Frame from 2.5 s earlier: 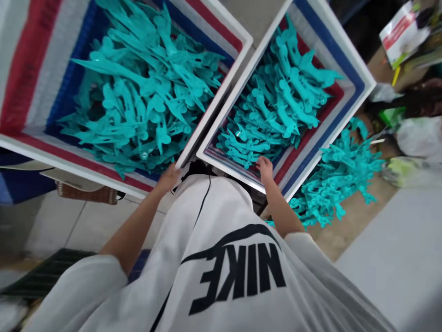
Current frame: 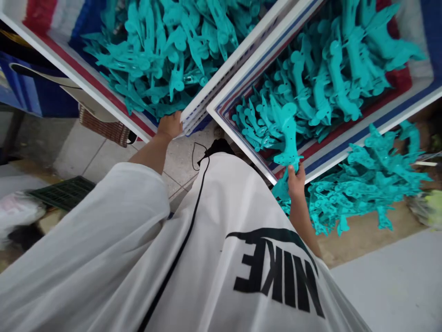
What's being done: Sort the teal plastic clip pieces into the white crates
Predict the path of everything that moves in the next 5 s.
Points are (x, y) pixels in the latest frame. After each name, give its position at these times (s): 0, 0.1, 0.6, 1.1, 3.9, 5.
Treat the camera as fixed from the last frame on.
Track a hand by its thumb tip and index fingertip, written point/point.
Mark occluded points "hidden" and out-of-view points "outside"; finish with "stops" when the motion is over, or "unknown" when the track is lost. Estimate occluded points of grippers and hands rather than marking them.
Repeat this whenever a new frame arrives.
teal plastic clip piece: hidden (325, 130) hidden outside hidden hidden
left hand: (180, 123)/(173, 118) (181, 123)/(176, 118) (229, 154)/(241, 113) (134, 92)/(171, 77) (193, 162)/(192, 158) (293, 152)/(297, 133)

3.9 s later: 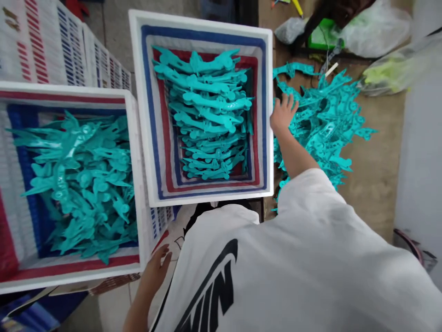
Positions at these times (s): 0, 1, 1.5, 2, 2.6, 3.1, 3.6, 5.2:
teal plastic clip piece: hidden hidden hidden hidden (197, 149) (155, 146) (59, 201) hidden
teal plastic clip piece: hidden hidden hidden hidden (203, 151) (270, 150) hidden hidden
left hand: (173, 252)/(172, 247) (204, 192)/(202, 170) unknown
right hand: (271, 108)/(271, 103) (225, 174)/(220, 179) (295, 143)/(280, 148) (212, 152)/(209, 147) (212, 164)/(197, 167) (279, 188)/(266, 164) (233, 161)/(232, 158) (234, 160)/(238, 143)

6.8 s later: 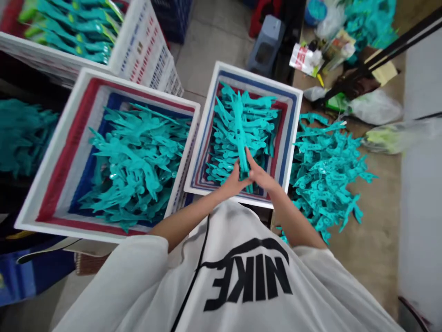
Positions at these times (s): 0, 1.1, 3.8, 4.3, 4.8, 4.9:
teal plastic clip piece: (240, 134) (178, 125) hidden hidden hidden hidden
left hand: (256, 181)/(246, 155) (191, 146)/(182, 143) (196, 140)/(188, 125) (189, 136)/(187, 128) (181, 155)/(178, 145) (189, 160)/(181, 150)
right hand: (247, 168)/(240, 148) (336, 199)/(321, 193) unknown

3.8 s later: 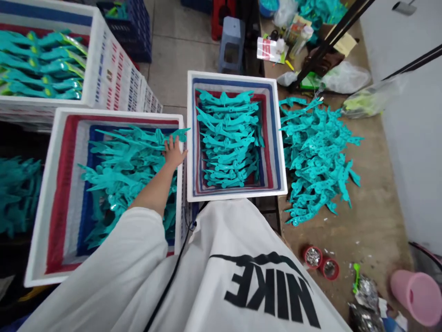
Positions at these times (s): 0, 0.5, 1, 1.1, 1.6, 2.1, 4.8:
teal plastic clip piece: (260, 135) (260, 135) (260, 135) (260, 135) (258, 129) (258, 139) (34, 254)
left hand: (186, 151)/(174, 138) (179, 148)/(174, 142) (175, 169)/(170, 161) (185, 172)/(174, 164) (185, 175)/(171, 166) (186, 174)/(173, 167) (142, 240)/(119, 227)

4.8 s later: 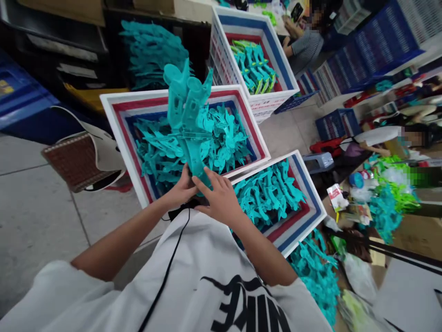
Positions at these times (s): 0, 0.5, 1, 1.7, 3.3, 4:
teal plastic clip piece: (190, 129) (272, 170) (292, 191) (320, 221) hidden hidden
teal plastic clip piece: hidden hidden hidden (327, 241) outside hidden
right hand: (193, 205)/(190, 177) (253, 198)/(254, 187) outside (315, 272)/(297, 250) (303, 331)/outside (239, 223)/(243, 216)

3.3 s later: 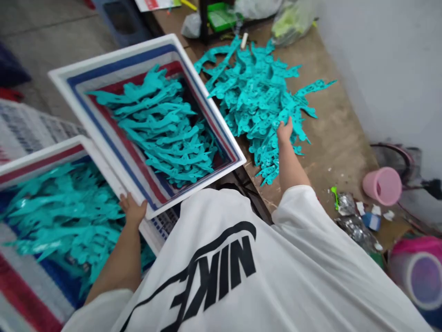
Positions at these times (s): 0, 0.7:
left hand: (148, 200)/(128, 194) (141, 189)/(125, 189)
right hand: (276, 118)/(282, 113) (199, 164)/(195, 157)

